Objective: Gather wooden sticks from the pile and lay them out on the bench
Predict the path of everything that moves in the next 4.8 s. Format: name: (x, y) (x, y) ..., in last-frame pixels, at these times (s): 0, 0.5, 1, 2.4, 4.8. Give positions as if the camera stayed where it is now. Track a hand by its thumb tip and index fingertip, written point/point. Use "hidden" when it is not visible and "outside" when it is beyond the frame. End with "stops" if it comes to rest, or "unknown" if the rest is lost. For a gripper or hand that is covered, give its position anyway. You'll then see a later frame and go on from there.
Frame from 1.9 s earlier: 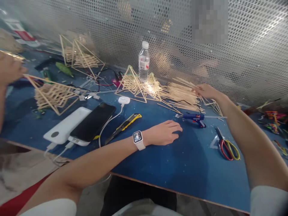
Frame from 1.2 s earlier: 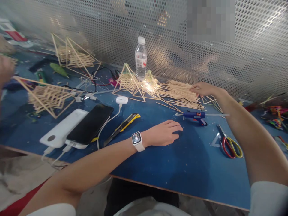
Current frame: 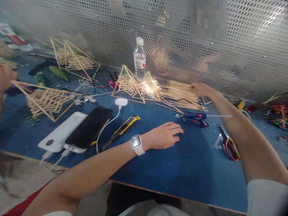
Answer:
small bunch of wooden sticks: hidden (191, 90) (194, 78) (187, 127) (176, 134)
left hand: (176, 141)/(176, 140) (175, 140)/(175, 140) (177, 137)/(177, 137) (178, 132)/(178, 135) (181, 145)/(189, 136)
right hand: (191, 91)/(191, 90) (190, 92)/(192, 91) (200, 83)/(204, 84) (196, 130)/(188, 130) (170, 145)/(167, 142)

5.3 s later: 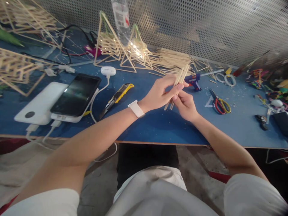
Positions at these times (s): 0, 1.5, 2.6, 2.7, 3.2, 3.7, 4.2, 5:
small bunch of wooden sticks: (177, 88) (178, 91) (176, 89) (176, 89) (176, 88) (175, 89) (176, 89) (163, 108)
left hand: (183, 88)/(190, 87) (185, 97)/(189, 94) (182, 88)/(185, 91) (182, 88)/(185, 91) (182, 87)/(185, 91) (182, 87)/(185, 91) (182, 88)/(185, 91) (141, 49)/(158, 56)
right hand: (173, 97)/(168, 98) (171, 101)/(167, 104) (173, 96)/(167, 102) (173, 96)/(167, 101) (172, 96)/(166, 100) (172, 97)/(166, 99) (172, 97)/(166, 100) (167, 108)/(165, 107)

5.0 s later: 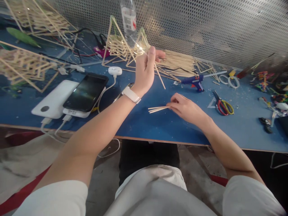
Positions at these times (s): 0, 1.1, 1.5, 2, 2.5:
small bunch of wooden sticks: (166, 107) (166, 108) (166, 108) (168, 108) (172, 106)
single wooden stick: (158, 72) (176, 51) hidden hidden hidden
left hand: (147, 50)/(163, 57) (169, 65)/(171, 74) (171, 107)/(171, 104) (171, 108)/(172, 109) (164, 106)/(165, 107)
right hand: (170, 107)/(167, 106) (184, 66)/(181, 67) (181, 66)/(182, 62) (179, 109)/(177, 109) (181, 107)/(174, 106)

